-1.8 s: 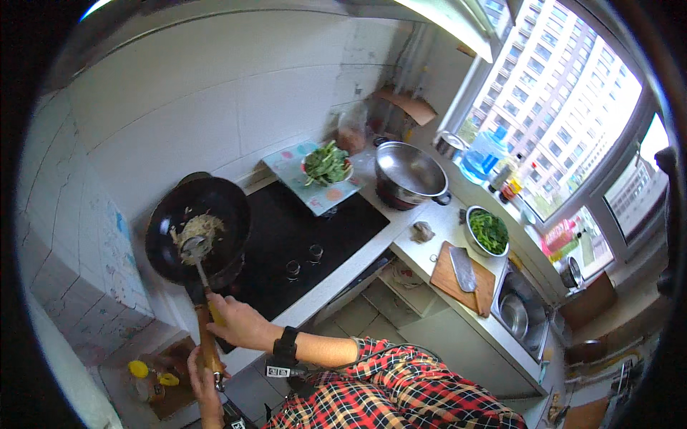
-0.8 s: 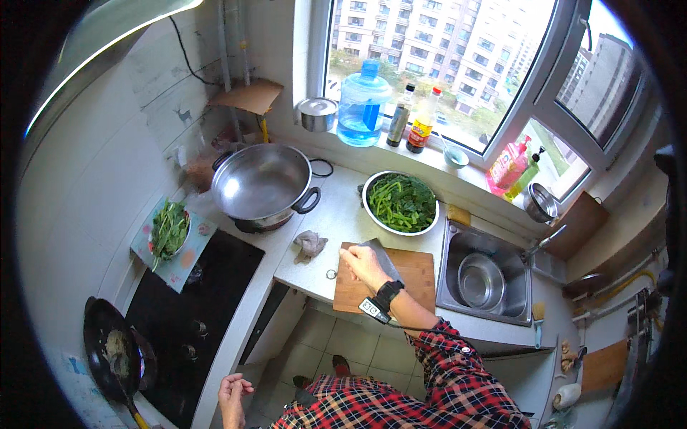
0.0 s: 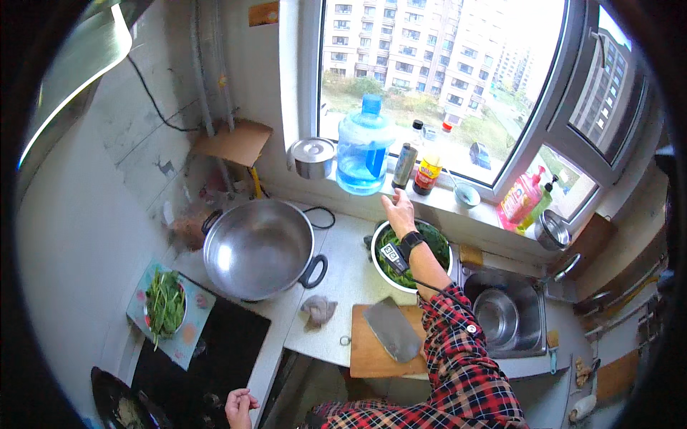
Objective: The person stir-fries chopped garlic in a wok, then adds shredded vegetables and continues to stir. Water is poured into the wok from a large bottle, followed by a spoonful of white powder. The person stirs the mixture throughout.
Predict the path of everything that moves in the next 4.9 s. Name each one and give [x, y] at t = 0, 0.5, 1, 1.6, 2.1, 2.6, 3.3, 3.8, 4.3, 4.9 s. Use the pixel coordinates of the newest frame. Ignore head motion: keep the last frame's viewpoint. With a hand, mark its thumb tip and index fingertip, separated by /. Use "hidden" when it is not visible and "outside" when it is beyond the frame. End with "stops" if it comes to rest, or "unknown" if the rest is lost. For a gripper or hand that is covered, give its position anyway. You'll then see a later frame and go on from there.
large blue water bottle: [364, 150] [363, 150] [363, 149] [389, 231] [337, 377] [316, 396] outside outside outside [163, 424]
left hand: [247, 396]/[248, 392] [262, 367]/[264, 363] [266, 367]/[267, 363] [254, 380]/[257, 377] [250, 406]/[254, 401] outside outside outside outside outside
right hand: [382, 198]/[396, 190] [369, 164]/[375, 164] [358, 160]/[361, 166] [398, 244]/[398, 244] [355, 375]/[354, 362] [324, 403]/[319, 386] outside outside [146, 416]/[152, 411] [142, 401]/[144, 393]

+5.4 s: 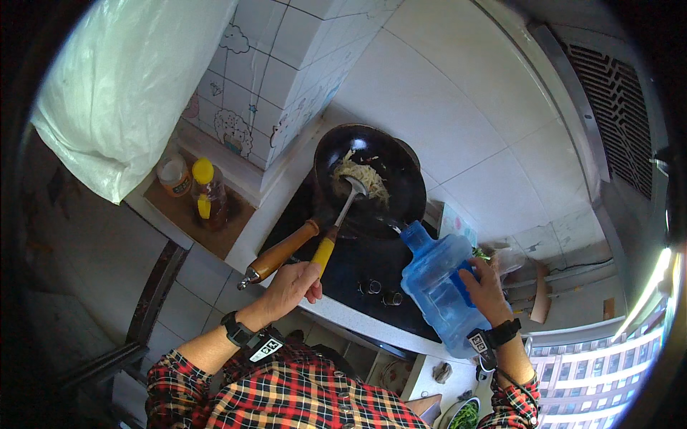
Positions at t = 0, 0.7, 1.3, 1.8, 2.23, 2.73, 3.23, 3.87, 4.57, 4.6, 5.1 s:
large blue water bottle: [451, 292] [462, 288] [472, 282] [476, 276] [479, 274] [481, 270] [490, 264] [498, 253] [493, 259] [493, 258] [489, 254]
right hand: [462, 273]/[467, 262] [469, 272]/[476, 260] [473, 267]/[478, 256] [477, 262]/[482, 252] [475, 262]/[482, 250] [475, 257]/[483, 251] [477, 256]/[487, 247] [480, 251]/[490, 242] [492, 249]/[500, 237] [494, 248]/[502, 237] [516, 246]/[517, 237]

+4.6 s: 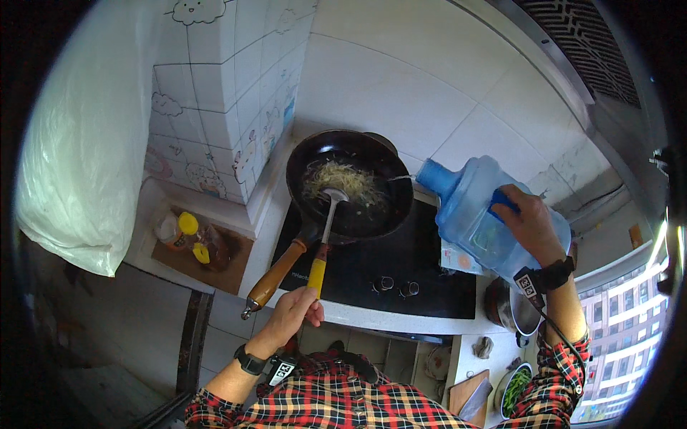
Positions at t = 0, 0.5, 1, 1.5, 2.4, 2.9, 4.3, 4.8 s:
left hand: [310, 288]/[314, 308] [309, 290]/[315, 308] [307, 288]/[314, 307] [308, 289]/[315, 310] [320, 321]/[323, 327] stops
right hand: [495, 208]/[500, 193] [517, 198]/[517, 188] [519, 197]/[518, 188] [511, 205]/[511, 194] [477, 210]/[481, 196] [472, 209]/[479, 195] [500, 201]/[503, 190] [496, 200]/[499, 189]

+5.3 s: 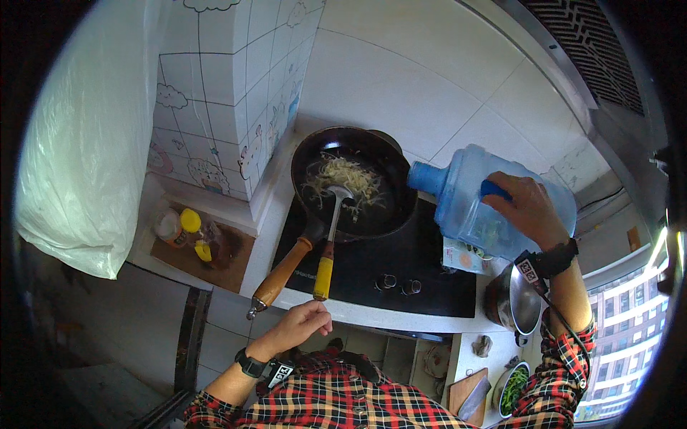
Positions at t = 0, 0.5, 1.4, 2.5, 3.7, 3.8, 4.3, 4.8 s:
large blue water bottle: [499, 204] [495, 195] [496, 200] [516, 347] [569, 331] stops
left hand: [327, 317]/[328, 323] [322, 318]/[321, 324] [322, 317]/[323, 322] [354, 313]/[350, 320] [439, 339]/[434, 347] [441, 341]/[436, 348] [421, 336]/[415, 344] [342, 332]/[340, 337]
right hand: [488, 199]/[493, 185] [467, 199]/[478, 187] [478, 199]/[485, 185] [527, 360]/[530, 348] [564, 332]/[565, 336] [560, 332]/[561, 335] [535, 346]/[546, 340] [412, 314]/[422, 291]

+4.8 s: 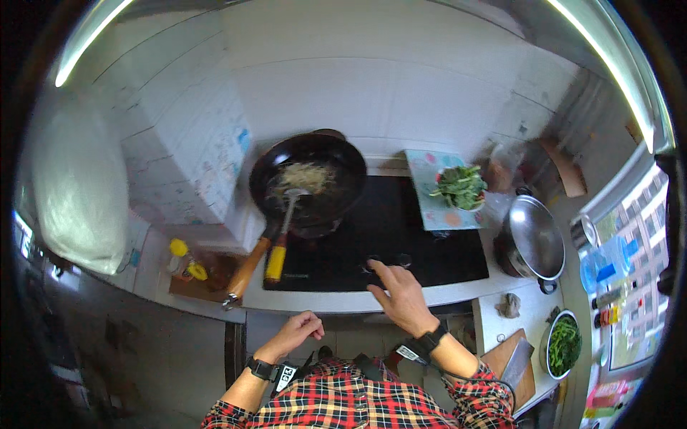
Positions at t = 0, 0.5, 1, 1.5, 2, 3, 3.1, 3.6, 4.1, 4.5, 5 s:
metal spatula with yellow handle: [283, 232] [305, 213] [334, 174] [344, 207] [337, 207] [345, 200] [343, 201] [328, 172] [346, 199] [332, 214] [326, 160]
left hand: [320, 322]/[321, 328] [284, 323]/[288, 330] [261, 300]/[264, 299] [253, 298]/[249, 285] [248, 296]/[251, 285] stops
right hand: [373, 289]/[375, 262] [304, 240]/[304, 225] [357, 197]/[355, 183] [376, 230]/[372, 218] [365, 225]/[361, 215] [367, 205]/[365, 202] [368, 206]/[364, 203] [353, 196]/[343, 172] [385, 229]/[370, 208] [370, 245]/[356, 223] [354, 186]/[340, 168]

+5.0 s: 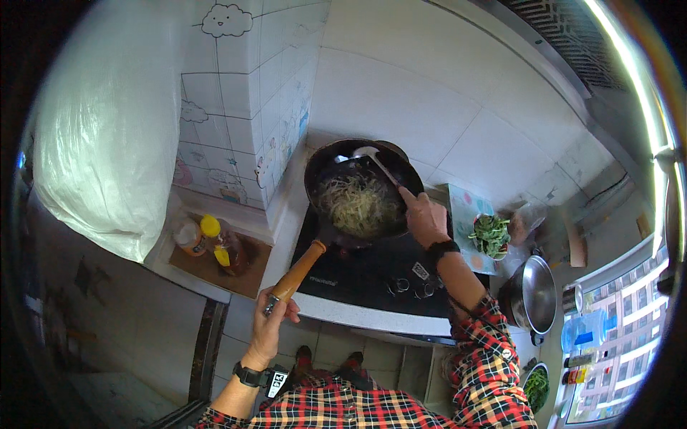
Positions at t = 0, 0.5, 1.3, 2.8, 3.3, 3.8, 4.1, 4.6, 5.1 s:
metal spatula with yellow handle: [391, 177] [416, 213] [363, 195] [406, 226] [411, 214] [396, 234] [372, 234] [371, 246] [371, 246]
left hand: [281, 300]/[284, 290] [284, 301]/[284, 289] [283, 301]/[284, 289] [280, 299]/[283, 287] [281, 300]/[283, 287] [283, 303]/[284, 289] [289, 305]/[285, 287] [239, 296]/[231, 282] [203, 248]/[185, 232]
right hand: [411, 211]/[403, 190] [440, 249]/[435, 229] [383, 224]/[380, 206] [414, 232]/[410, 232] [425, 267]/[430, 242] [417, 276]/[413, 252] [388, 283]/[386, 256] [407, 291]/[401, 291] [238, 307]/[238, 290]

